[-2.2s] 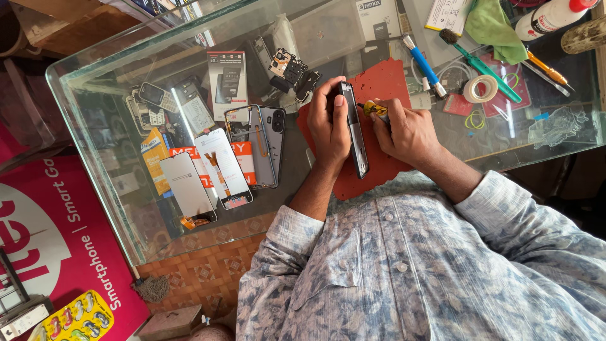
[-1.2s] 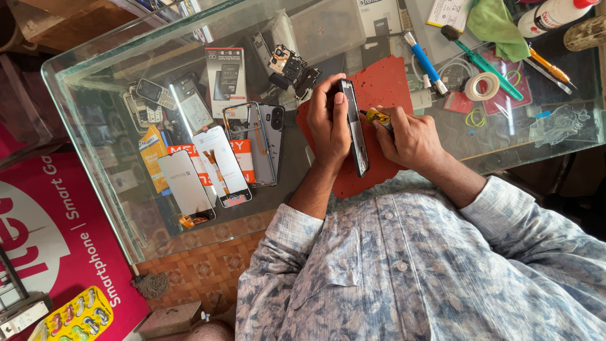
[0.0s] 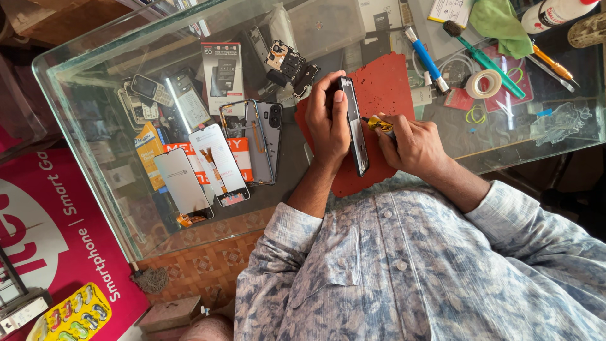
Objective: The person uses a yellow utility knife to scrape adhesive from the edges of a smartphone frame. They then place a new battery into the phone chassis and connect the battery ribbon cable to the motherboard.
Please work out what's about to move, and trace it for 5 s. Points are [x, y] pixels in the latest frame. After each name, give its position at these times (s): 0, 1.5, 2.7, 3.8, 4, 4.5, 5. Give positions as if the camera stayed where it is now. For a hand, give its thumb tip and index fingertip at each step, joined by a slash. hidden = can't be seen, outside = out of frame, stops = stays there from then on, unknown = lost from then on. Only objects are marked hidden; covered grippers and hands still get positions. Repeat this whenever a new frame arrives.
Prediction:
yellow glue tube with black nozzle: [382, 126] [385, 143] [388, 156] [389, 164] [389, 166] [391, 171] [416, 127]
left hand: [339, 92]/[340, 75] [339, 91]/[340, 74] [340, 92]/[340, 74] [338, 90]/[339, 73] [337, 90]/[338, 73] [338, 91]/[338, 73] [328, 96]/[330, 103]
right hand: [380, 133]/[385, 119] [384, 150]/[388, 136] [388, 164]/[388, 146] [390, 172]/[389, 156] [391, 173]/[389, 158] [395, 176]/[391, 161] [418, 134]/[411, 120]

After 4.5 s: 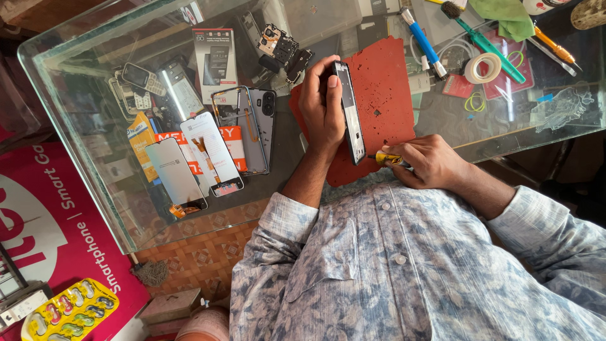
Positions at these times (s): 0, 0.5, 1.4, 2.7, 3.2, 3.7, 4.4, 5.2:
black and silver smartphone frame: [349, 112] [340, 114] [343, 98] [350, 100] stops
yellow glue tube with black nozzle: [389, 160] [415, 114] [391, 87] [387, 95] [386, 98] [388, 102] [389, 108] [389, 117]
left hand: [334, 77]/[334, 58] [324, 83]/[326, 91] [345, 127]/[333, 119] [355, 129]/[345, 122] stops
right hand: [393, 166]/[389, 150] [416, 121]/[409, 107] [385, 92]/[397, 83] [382, 100]/[392, 88] [381, 102]/[391, 90] [382, 107]/[391, 97] [385, 115]/[392, 105] [384, 121]/[394, 115]

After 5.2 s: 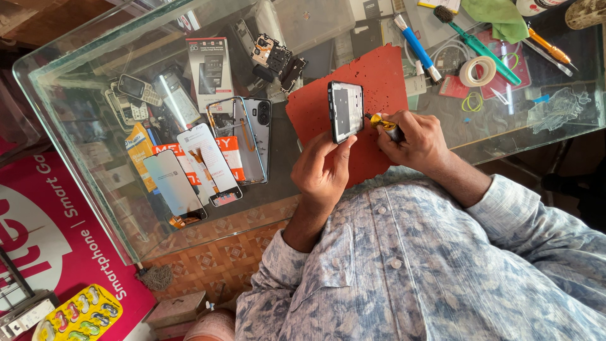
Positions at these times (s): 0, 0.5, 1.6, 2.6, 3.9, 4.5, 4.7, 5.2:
black and silver smartphone frame: [347, 111] [347, 110] [345, 108] [349, 118] [350, 121] stops
yellow glue tube with black nozzle: [385, 124] [386, 130] [388, 137] [388, 146] [380, 80] [374, 84] [373, 85] [374, 89]
left hand: [352, 139]/[341, 132] [351, 139]/[340, 133] [348, 138]/[338, 131] [322, 172]/[313, 120] [343, 124]/[343, 129] stops
right hand: [380, 129]/[390, 123] [382, 134]/[390, 128] [385, 141]/[393, 134] [388, 150]/[387, 149] [376, 85]/[385, 78] [370, 91]/[377, 79] stops

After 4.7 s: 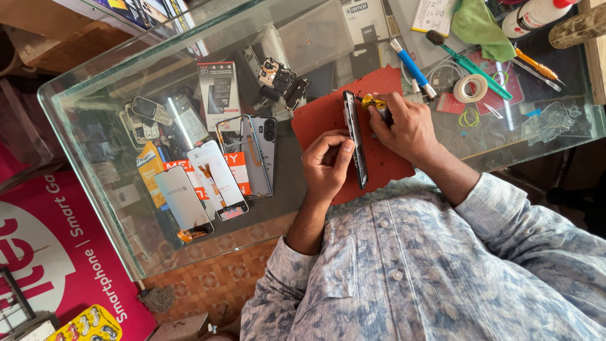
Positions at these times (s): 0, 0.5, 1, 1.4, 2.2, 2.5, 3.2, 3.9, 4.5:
yellow glue tube with black nozzle: [375, 104] [376, 107] [377, 113] [377, 116] [380, 123] [380, 127] [382, 137] [384, 146] [391, 144]
right hand: [372, 110]/[378, 99] [372, 113]/[376, 100] [373, 118]/[377, 106] [374, 122]/[378, 110] [375, 131]/[381, 118] [377, 135]/[381, 123] [380, 144]/[383, 131] [381, 152]/[385, 140] [388, 148]/[390, 136]

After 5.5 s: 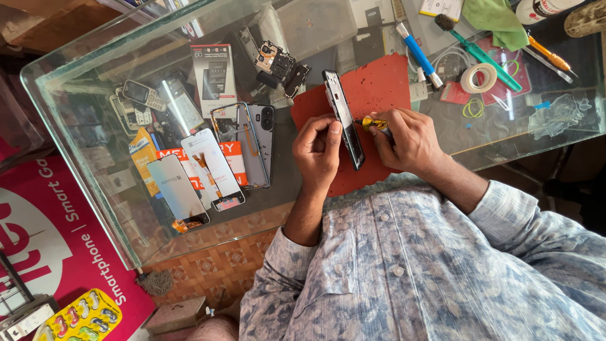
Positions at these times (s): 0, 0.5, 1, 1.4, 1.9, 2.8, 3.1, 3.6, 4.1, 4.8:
yellow glue tube with black nozzle: [377, 125] [377, 126] [377, 128] [378, 129] [379, 135] [380, 142] [382, 145] [382, 148] [384, 153] [385, 157]
right hand: [375, 130]/[379, 119] [374, 131]/[378, 120] [374, 133]/[378, 122] [375, 135]/[378, 124] [376, 139]/[379, 129] [378, 147]/[383, 136] [381, 151]/[384, 139] [383, 155]/[381, 142] [384, 157]/[381, 146] [384, 163]/[384, 152]

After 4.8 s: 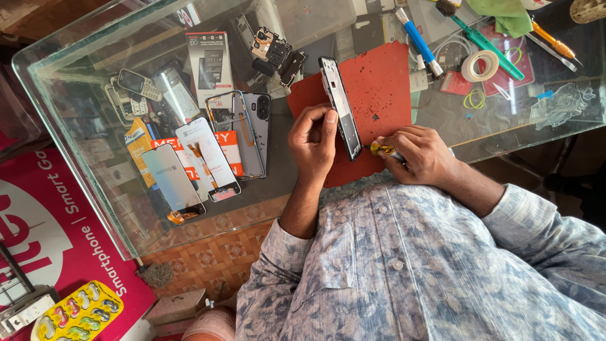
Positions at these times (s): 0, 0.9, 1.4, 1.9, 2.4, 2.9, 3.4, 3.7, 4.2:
black and silver smartphone frame: [341, 108] [329, 95] [334, 91] stops
yellow glue tube with black nozzle: [384, 150] [398, 135] [382, 143] [382, 142] [383, 142] [384, 142] [385, 141] [386, 140] [389, 137]
left hand: [332, 114]/[334, 114] [310, 115]/[314, 107] [314, 113]/[319, 105] stops
right hand: [383, 156]/[383, 145] [393, 140]/[392, 123] [377, 147]/[380, 135] [378, 147]/[382, 136] [379, 147]/[383, 138] [381, 146]/[384, 136] [383, 145]/[387, 135] [383, 144]/[388, 135] [385, 140]/[390, 130]

